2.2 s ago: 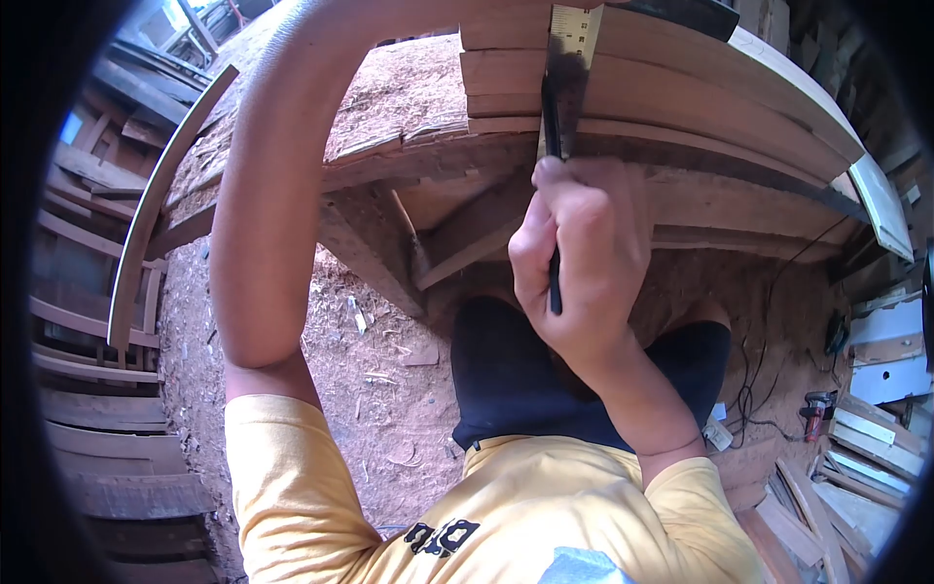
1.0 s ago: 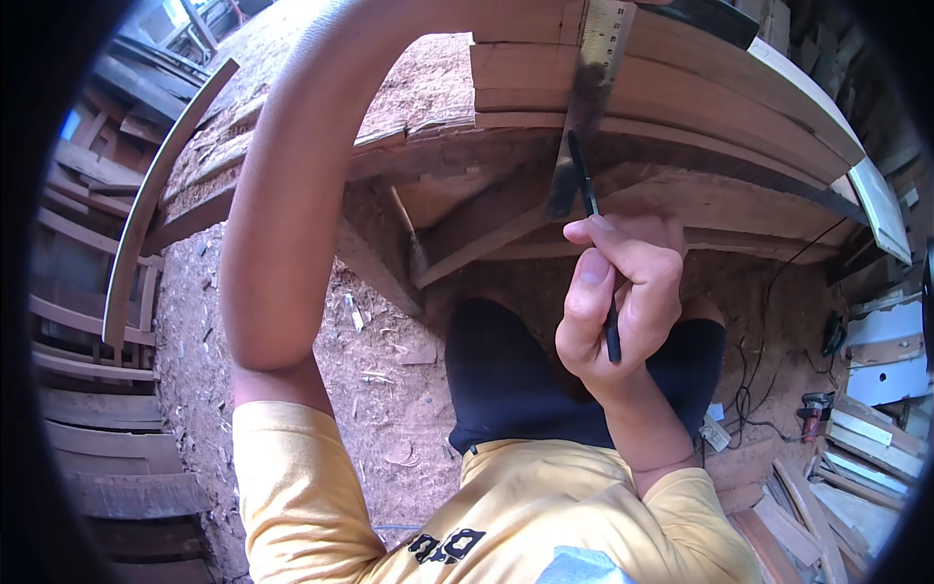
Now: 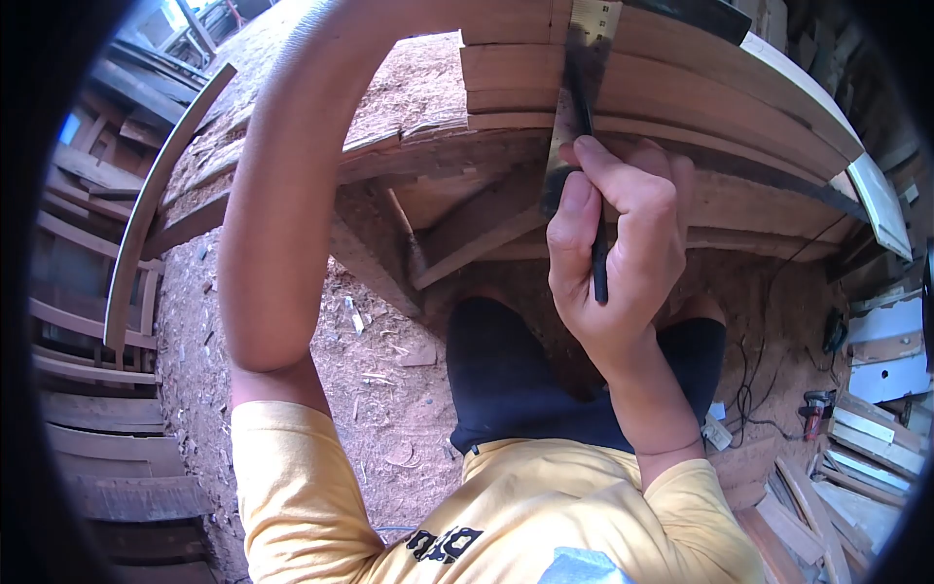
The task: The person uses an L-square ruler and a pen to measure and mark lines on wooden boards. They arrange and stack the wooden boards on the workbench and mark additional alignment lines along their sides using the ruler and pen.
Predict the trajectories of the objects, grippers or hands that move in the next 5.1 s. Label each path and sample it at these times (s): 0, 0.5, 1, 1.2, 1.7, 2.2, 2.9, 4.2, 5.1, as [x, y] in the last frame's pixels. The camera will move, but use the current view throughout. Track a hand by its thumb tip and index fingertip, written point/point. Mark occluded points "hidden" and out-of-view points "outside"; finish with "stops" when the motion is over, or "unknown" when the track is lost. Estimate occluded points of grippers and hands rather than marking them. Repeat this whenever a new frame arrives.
metal L-square ruler with black handle: [590, 41] [579, 42] [586, 31] [592, 32] [589, 38] [588, 41] [589, 40] [799, 296] [846, 274]
black pen: [591, 182] [584, 169] [590, 182] [586, 171] [567, 204] [575, 229] [567, 196] [756, 368] [801, 338]
left hand: outside outside outside outside outside outside outside [840, 209]/[847, 130] unknown
right hand: [559, 199]/[578, 152] [569, 183]/[576, 143] [576, 187]/[582, 146] [558, 197]/[575, 145] [546, 234]/[556, 184] [545, 252]/[559, 206] [534, 221]/[550, 177] [751, 340]/[764, 327] [804, 315]/[813, 295]

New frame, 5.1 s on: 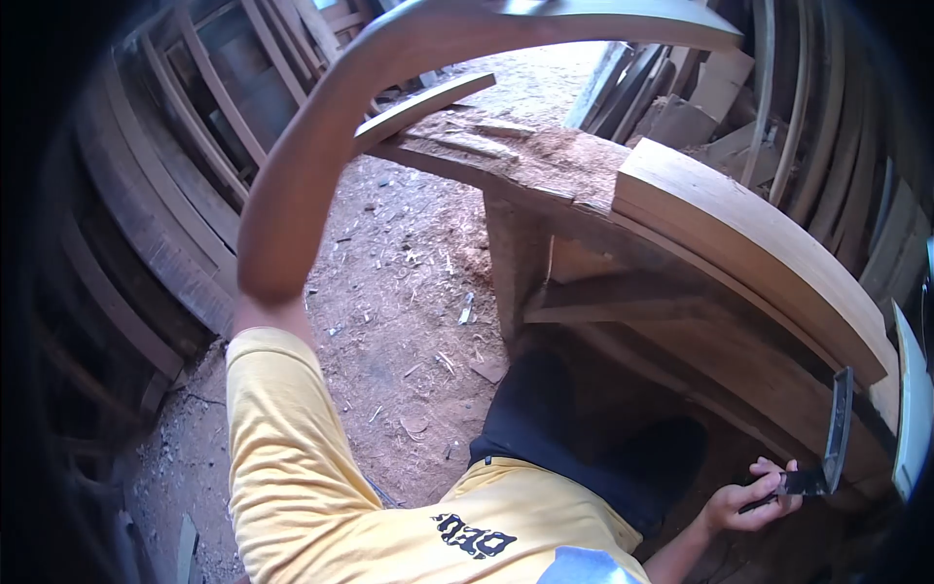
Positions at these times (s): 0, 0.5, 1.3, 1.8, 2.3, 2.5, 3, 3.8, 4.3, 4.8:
metal L-square ruler with black handle: [833, 460] [830, 468] [882, 330] [858, 314] [867, 342] [866, 346] [868, 351] [875, 336] [874, 339] [870, 353]
black pen: [766, 499] [757, 503] [924, 327] [886, 459] hidden hidden hidden [917, 350] [913, 352] [922, 383]
wooden board: [547, 20] [368, 108] [403, 112] stops
left hand: [541, 53]/[544, 19] [397, 97]/[393, 90] [850, 328]/[901, 312] [830, 356]/[864, 334] [847, 358]/[877, 347] [844, 360]/[874, 346] [845, 363]/[876, 345] [855, 360]/[886, 337] [854, 360]/[884, 339] [848, 367]/[876, 349]
right hand: [778, 479]/[795, 467] [776, 481]/[777, 468] [912, 340]/[925, 324] [879, 455]/[886, 438] unknown

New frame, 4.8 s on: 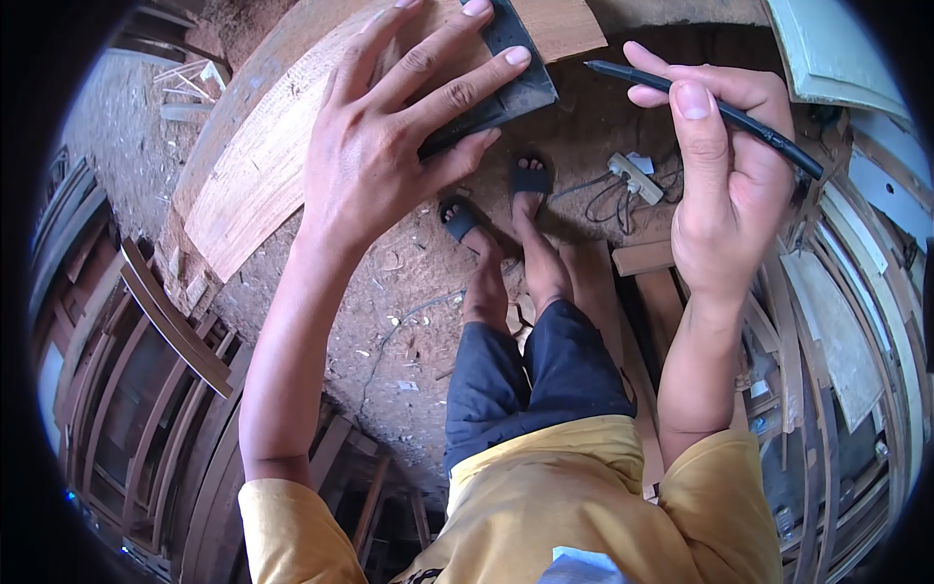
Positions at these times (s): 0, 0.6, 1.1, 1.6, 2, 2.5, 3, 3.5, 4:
metal L-square ruler with black handle: [521, 61] [523, 60] [518, 57] [572, 131] [739, 263] [787, 153] [674, 76] outside outside
black pen: [711, 107] [687, 87] [628, 43] [658, 164] [745, 308] [802, 261] [752, 208] [525, 43] outside
wooden board: [358, 88] [358, 88] [358, 88] [358, 88] [358, 88] [379, 87] [349, 86] [359, 102] [359, 102]
left hand: [476, 140]/[523, 60] [476, 138]/[525, 55] [474, 143]/[527, 52] [527, 246]/[544, 199] [599, 322]/[588, 274] [346, 191]/[342, 60] [280, 123]/[306, 37] outside [391, 13]/outside
right hand: [695, 86]/[677, 70] [665, 65]/[643, 41] [596, 33]/[580, 16] [657, 163]/[645, 122] [694, 294]/[719, 256] [787, 231]/[770, 238] [709, 191]/[718, 164] [488, 62]/[491, 31] outside

